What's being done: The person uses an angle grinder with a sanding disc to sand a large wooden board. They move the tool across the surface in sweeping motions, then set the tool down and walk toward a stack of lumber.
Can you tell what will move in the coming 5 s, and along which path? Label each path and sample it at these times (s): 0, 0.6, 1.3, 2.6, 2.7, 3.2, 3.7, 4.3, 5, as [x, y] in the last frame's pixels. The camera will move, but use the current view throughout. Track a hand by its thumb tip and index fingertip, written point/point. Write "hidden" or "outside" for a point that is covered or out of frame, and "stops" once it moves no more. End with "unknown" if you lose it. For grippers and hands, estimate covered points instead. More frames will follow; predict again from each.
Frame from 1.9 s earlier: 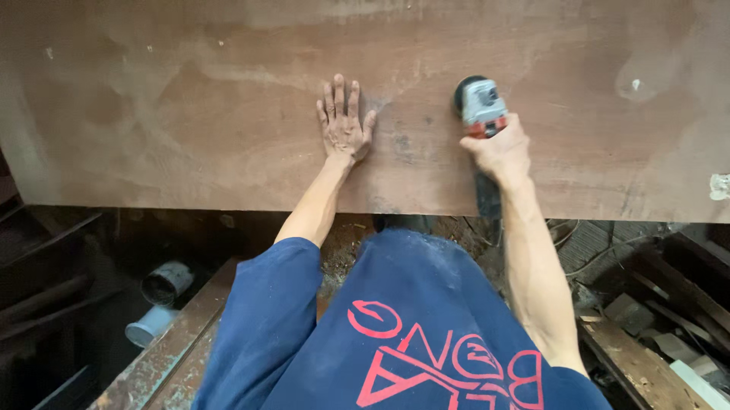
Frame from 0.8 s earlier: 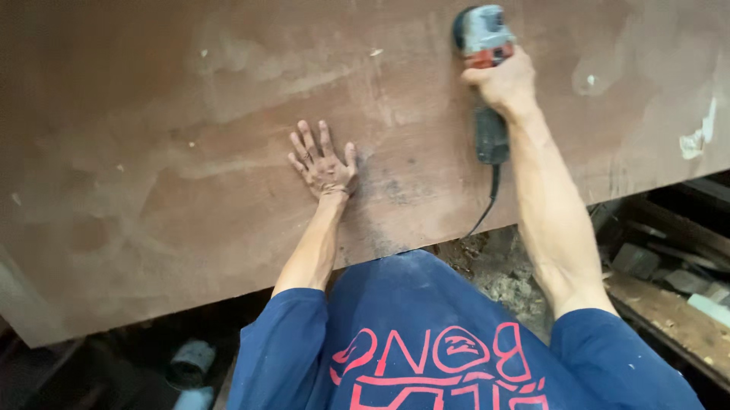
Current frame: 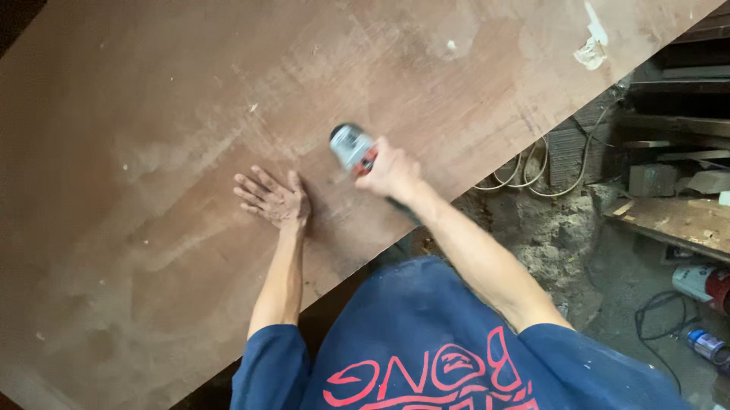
grey and red angle grinder: [370, 166] [464, 20] [285, 68] [213, 19] [196, 15] [63, 46] outside [150, 20] [158, 207]
left hand: [293, 174]/[250, 169] [333, 126]/[286, 107] [328, 128]/[288, 111] [206, 125]/[153, 117] [205, 123]/[149, 113] [196, 104]/[149, 95] [193, 98]/[143, 91] [182, 99]/[137, 92] [138, 242]/[100, 250]
right hand: [359, 181]/[379, 149] [438, 25]/[450, 11] [269, 84]/[280, 46] [197, 37]/[209, 5] [176, 32]/[189, 5] [41, 58]/[71, 26] outside [142, 39]/[140, 16] [159, 226]/[151, 187]

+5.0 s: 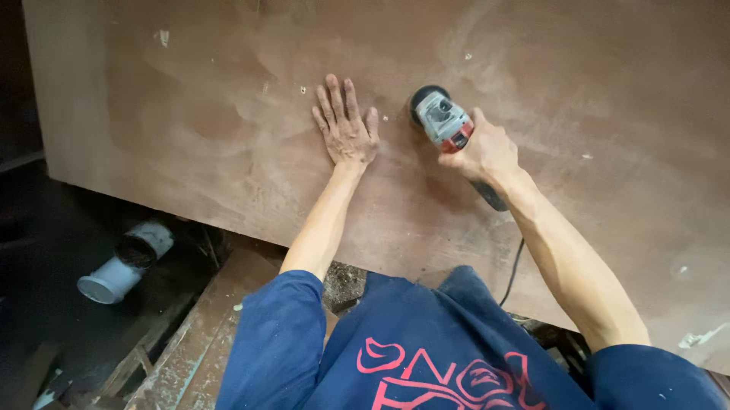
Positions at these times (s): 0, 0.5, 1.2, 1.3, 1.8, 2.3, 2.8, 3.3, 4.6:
grey and red angle grinder: [461, 143] [467, 128] [385, 194] [403, 213] [413, 251] [426, 261] [230, 191] [199, 202] [496, 284]
left hand: [374, 112]/[347, 81] [373, 119]/[356, 88] [339, 175]/[329, 149] [342, 177]/[330, 149] [341, 172]/[331, 144] [338, 189]/[321, 165] [169, 175]/[129, 156] [158, 177]/[116, 158] [417, 229]/[410, 193]
right hand: [446, 159]/[473, 118] [446, 137]/[459, 111] [372, 201]/[402, 178] [388, 216]/[420, 199] [396, 252]/[428, 243] [414, 251]/[430, 244] [209, 198]/[242, 176] [182, 217]/[215, 193] [489, 281]/[512, 280]

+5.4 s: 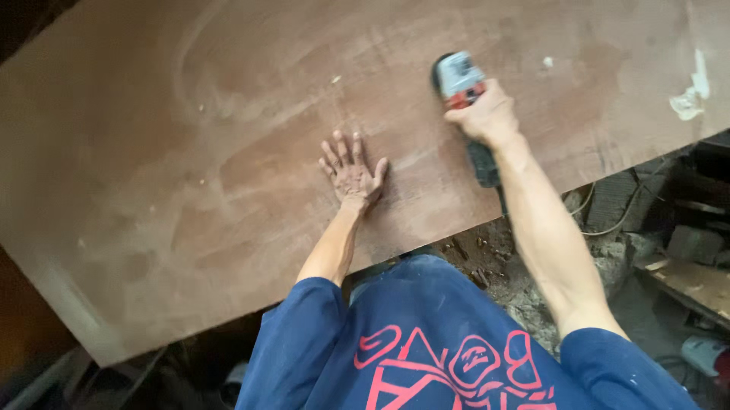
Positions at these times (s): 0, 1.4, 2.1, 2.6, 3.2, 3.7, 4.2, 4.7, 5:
grey and red angle grinder: [470, 112] [300, 134] [245, 160] [232, 182] [206, 171] [209, 63] [134, 77] outside [231, 10]
left hand: [384, 164]/[355, 134] [274, 165]/[244, 150] [238, 190]/[200, 180] [224, 192]/[196, 191] [221, 194]/[177, 193] [206, 137]/[151, 124] [183, 115]/[137, 101] [184, 111]/[141, 101] [182, 107]/[132, 99]
right hand: [449, 116]/[484, 87] [282, 145]/[300, 116] [230, 174]/[247, 143] [221, 196]/[233, 165] [191, 183]/[208, 153] [191, 70]/[203, 47] [110, 82]/[139, 57] outside [213, 17]/outside

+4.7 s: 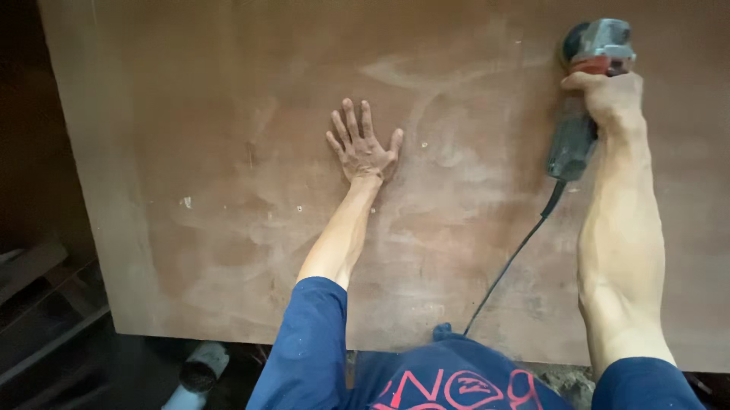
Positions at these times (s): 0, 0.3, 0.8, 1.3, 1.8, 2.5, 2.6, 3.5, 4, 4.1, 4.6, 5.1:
grey and red angle grinder: [589, 91] [543, 89] [339, 72] [275, 12] [437, 15] [158, 28] [152, 25] [557, 70] [635, 108] [668, 114] outside [612, 263]
left hand: [398, 134]/[362, 102] [400, 131]/[362, 99] [326, 132]/[294, 100] [298, 119]/[262, 94] [300, 118]/[254, 87] [200, 121]/[163, 104] [203, 121]/[169, 103] [378, 120]/[339, 86] [511, 173]/[488, 131] [522, 184]/[502, 143] [568, 194]/[556, 153] [538, 190]/[529, 164]
right hand: [565, 86]/[583, 74] [522, 85]/[547, 65] [316, 76]/[332, 54] [251, 21]/[275, 2] [411, 11]/[430, 0] [130, 29]/[144, 29] [130, 35]/[155, 23] [535, 66]/[549, 51] [625, 99]/[630, 90] [651, 107]/[667, 99] outside [600, 270]/[624, 249]

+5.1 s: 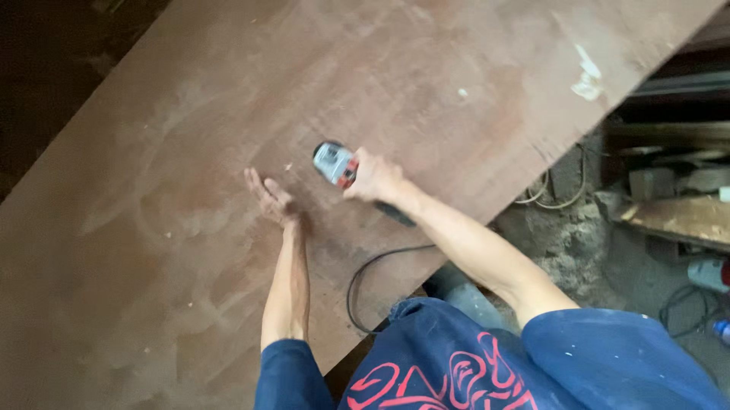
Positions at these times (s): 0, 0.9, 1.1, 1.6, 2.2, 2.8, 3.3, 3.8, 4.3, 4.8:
grey and red angle grinder: [356, 180] [591, 24] [658, 1] outside outside outside outside outside outside outside
left hand: [271, 180]/[254, 168] [488, 65]/[453, 40] [504, 33]/[470, 4] outside outside outside outside outside outside outside
right hand: [347, 195]/[359, 161] [581, 18]/[595, 11] outside outside outside outside outside outside outside outside

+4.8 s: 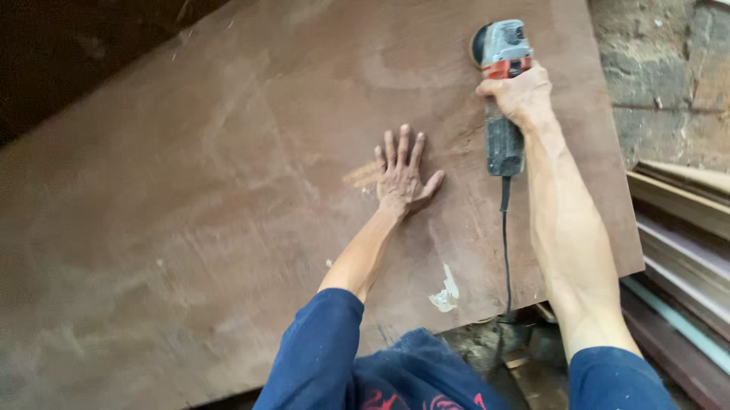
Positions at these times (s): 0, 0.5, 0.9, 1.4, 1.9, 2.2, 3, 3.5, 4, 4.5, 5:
grey and red angle grinder: [504, 91] [397, 83] outside [347, 1] outside outside [437, 162] [385, 207] [489, 182] [430, 208] [515, 289]
left hand: [440, 175]/[419, 136] [357, 112]/[320, 84] [358, 90]/[315, 59] [350, 90]/[304, 70] [348, 92]/[306, 73] [346, 91]/[303, 72] [327, 196]/[306, 170] [322, 199]/[301, 177] [328, 198]/[301, 176] [328, 199]/[300, 176] [329, 193]/[301, 174]
right hand: [481, 88]/[494, 72] [376, 92]/[409, 62] outside [326, 13]/outside outside outside [410, 167]/[434, 139] [371, 219]/[397, 194] [471, 179]/[484, 163] [415, 212]/[441, 189] [498, 281]/[513, 264]

